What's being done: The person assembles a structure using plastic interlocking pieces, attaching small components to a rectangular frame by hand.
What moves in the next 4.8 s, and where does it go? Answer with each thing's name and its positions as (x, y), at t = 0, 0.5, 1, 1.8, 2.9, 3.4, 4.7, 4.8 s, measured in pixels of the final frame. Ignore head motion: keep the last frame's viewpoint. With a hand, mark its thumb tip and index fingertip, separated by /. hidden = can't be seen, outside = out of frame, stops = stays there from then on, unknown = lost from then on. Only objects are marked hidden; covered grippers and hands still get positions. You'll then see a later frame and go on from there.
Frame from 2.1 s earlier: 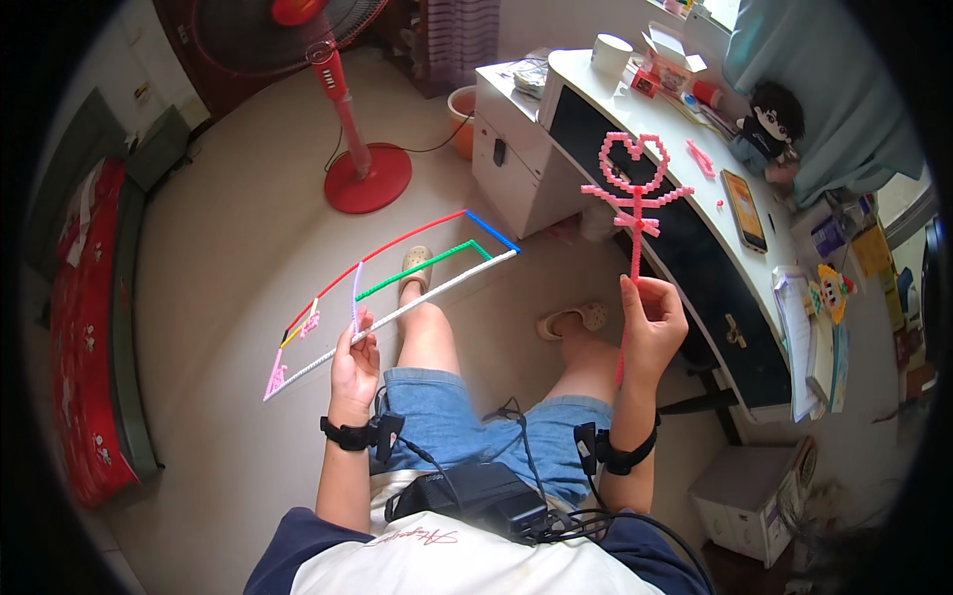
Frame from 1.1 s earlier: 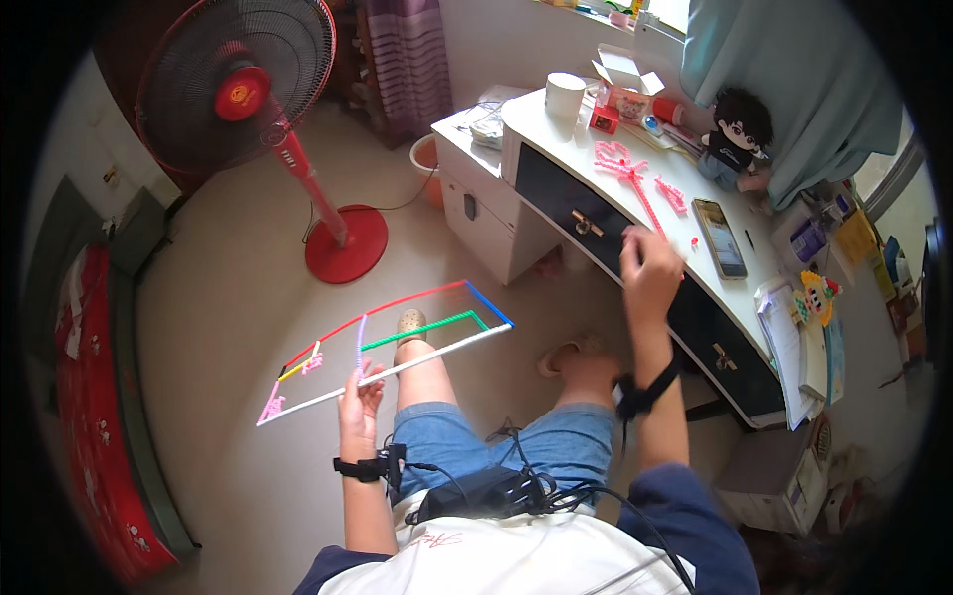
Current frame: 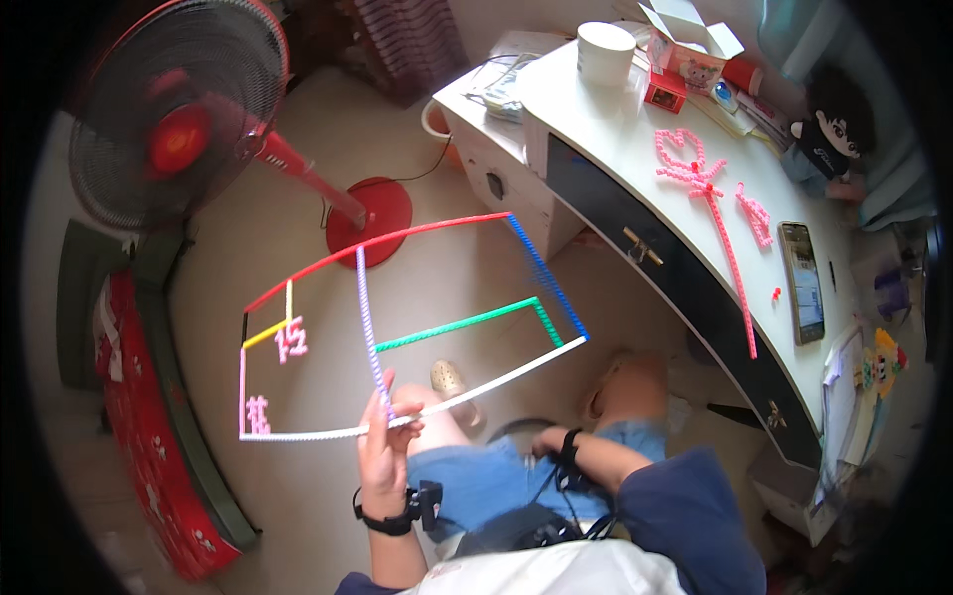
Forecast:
multicolored rectangular plastic frame: (368, 330) (345, 326) (371, 320) (393, 348) (397, 350) (415, 333) (503, 343) (519, 331)
pink plastic number 9 with red tip: (748, 205) (748, 205) (748, 205) (748, 205) (724, 177) (731, 161) (489, 400) (513, 402)
left hand: (379, 402)/(391, 375) (372, 406)/(381, 357) (411, 410)/(411, 362) (415, 427)/(417, 385) (427, 425)/(427, 389) (454, 404)/(451, 364) (417, 478)/(400, 441) (346, 484)/(330, 465)
right hand: (534, 461)/(529, 465) (585, 337)/(565, 327) (679, 287)/(667, 280) unknown

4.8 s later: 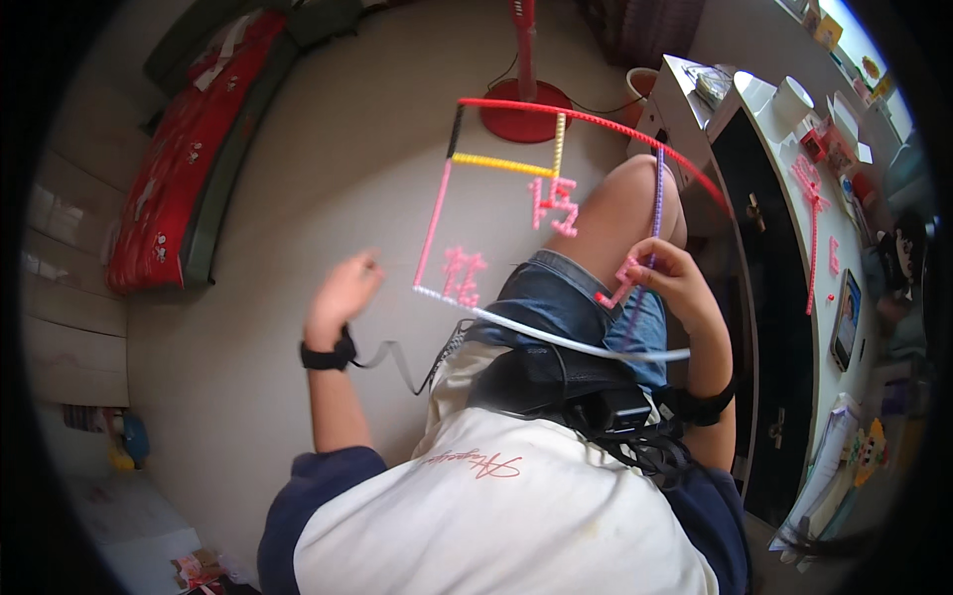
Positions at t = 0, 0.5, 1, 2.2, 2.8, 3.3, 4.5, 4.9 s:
pink plastic number 9 with red tip: (622, 278) (627, 291) (646, 246) (628, 216) stops
left hand: (386, 268)/(384, 245) (615, 147)/(605, 121) (647, 240)/(647, 218) (643, 187)/(635, 203) (645, 195)/(641, 208) (638, 198)/(629, 208) (638, 194)/(632, 198) (637, 194)/(631, 198)
right hand: (634, 272)/(631, 265) (638, 290)/(637, 280) (662, 248)/(662, 235) (659, 195)/(648, 198) (659, 196)/(646, 200) unknown

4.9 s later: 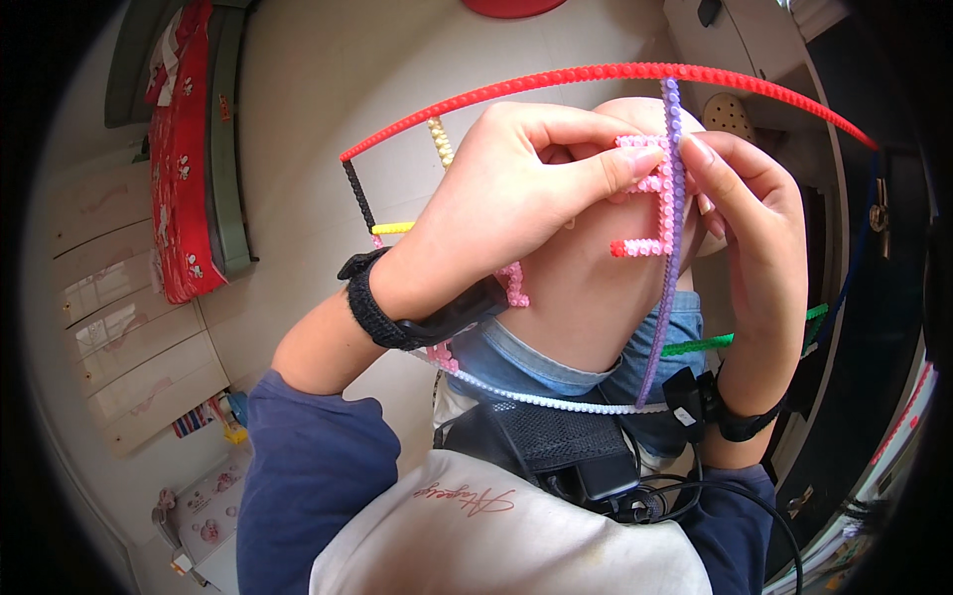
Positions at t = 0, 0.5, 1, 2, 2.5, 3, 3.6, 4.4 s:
multicolored rectangular plastic frame: (675, 241) (675, 242) (671, 243) (670, 244) (663, 252) (680, 231) (695, 197) (697, 246)
pink plastic number 9 with red tip: (648, 196) (649, 196) (644, 197) (644, 196) (638, 206) (667, 165) (684, 125) (691, 194)
left hand: (661, 166)/(657, 152) (662, 167)/(662, 151) (655, 165)/(656, 151) (654, 170)/(649, 143) (643, 182)/(633, 158) (659, 148)/(641, 131) (295, 251)/(314, 190) (420, 260)/(437, 243)
right hand: (697, 147)/(675, 141) (699, 152)/(677, 146) (692, 151)/(670, 145) (678, 149)/(659, 144) (664, 150)/(654, 156) (675, 123)/(673, 127) (695, 85)/(690, 89) (713, 187)/(703, 161)

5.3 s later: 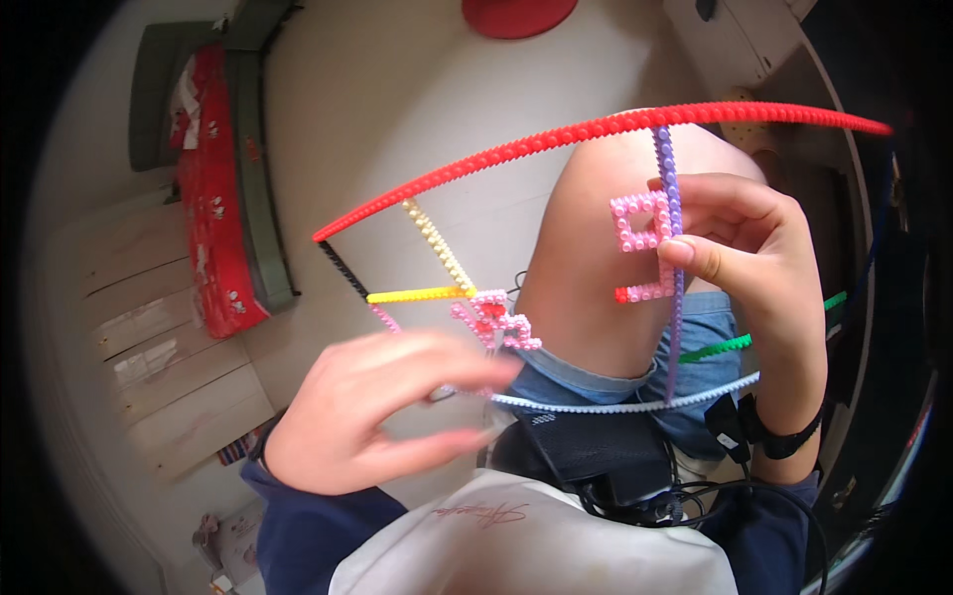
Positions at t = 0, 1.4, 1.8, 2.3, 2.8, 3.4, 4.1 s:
multicolored rectangular plastic frame: (679, 275) (678, 278) (680, 290) (682, 296) (686, 288) (682, 292) (690, 285)
pink plastic number 9 with red tip: (645, 244) (633, 257) (640, 268) (644, 275) (645, 274) (644, 271) (647, 247)
left hand: (466, 430)/(491, 373) (502, 158)/(511, 101) (498, 209)/(515, 166) (507, 209)/(522, 168) (516, 197)/(526, 152) (516, 199)/(529, 150) (536, 185)/(547, 137)
right hand: (672, 256)/(657, 191) (642, 263)/(654, 231) (645, 255)/(681, 224) (647, 263)/(670, 233) (684, 238)/(670, 246) (680, 247)/(665, 251) (678, 217)/(655, 213)

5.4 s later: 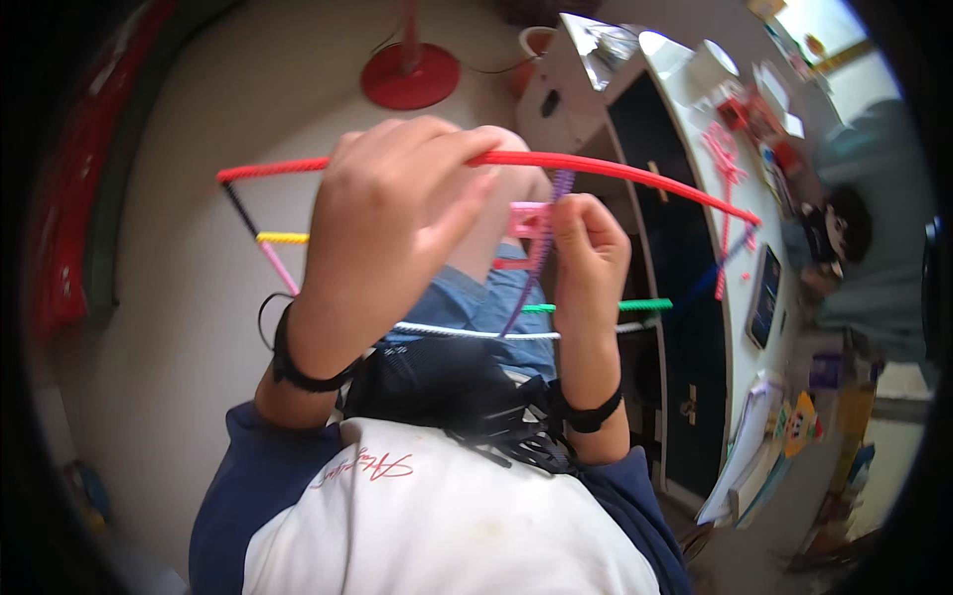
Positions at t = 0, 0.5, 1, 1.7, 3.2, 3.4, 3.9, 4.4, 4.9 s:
multicolored rectangular plastic frame: (538, 260) (551, 261) (555, 263) (549, 243) (513, 228) (511, 227) (495, 228) (485, 220) (496, 225)
pink plastic number 9 with red tip: (524, 234) (547, 233) (553, 238) (544, 220) (500, 174) (497, 170) (477, 169) (471, 166) (478, 169)
left hand: (472, 180)/(483, 146) (499, 175)/(498, 143) (497, 177)/(506, 146) (492, 160)/(495, 135) (436, 149)/(429, 115) (365, 188)/(354, 155) (298, 271)/(293, 247) (461, 393)/(478, 355) (432, 365)/(435, 327)
right hand: (561, 203)/(544, 218) (584, 210)/(560, 210) (583, 214)/(574, 220) (568, 214)/(565, 197) (501, 222)/(506, 196) (505, 223)/(511, 192) (643, 273)/(639, 257) (773, 313)/(777, 299) (762, 243)/(772, 247)

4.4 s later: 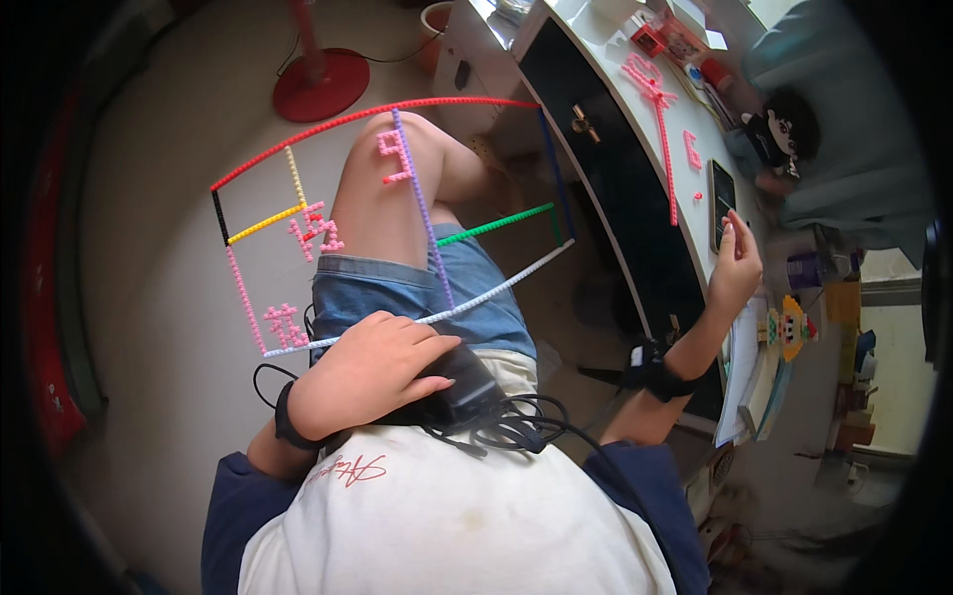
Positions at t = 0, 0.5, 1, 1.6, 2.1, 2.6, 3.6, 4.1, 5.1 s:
multicolored rectangular plastic frame: (421, 205) (433, 207) (439, 205) (427, 208) (427, 208) (427, 208) (409, 225) (407, 231) (396, 241)
pink plastic number 9 with red tip: (393, 156) (402, 157) (406, 155) (395, 156) (395, 156) (395, 156) (385, 152) (376, 156) (362, 172)
pink plastic number 9: (692, 150) (692, 150) (694, 166) (535, 203) (405, 303) (399, 289) (388, 289) (375, 288) (372, 283)
left hand: (446, 382)/(451, 340) (409, 362)/(402, 323) (422, 354)/(413, 317) (419, 310)/(417, 281) (421, 303)/(422, 283) (407, 280)/(403, 277) (271, 296)/(291, 294) (373, 322)/(380, 310) (382, 324)/(383, 319)
right hand: (734, 225)/(734, 211) (707, 161)/(718, 162) (717, 176)/(723, 176) (656, 213)/(674, 174) (438, 303)/(398, 227) (454, 263)/(445, 236) (410, 287)/(409, 274) (405, 286)/(405, 275) (393, 295)/(396, 276)

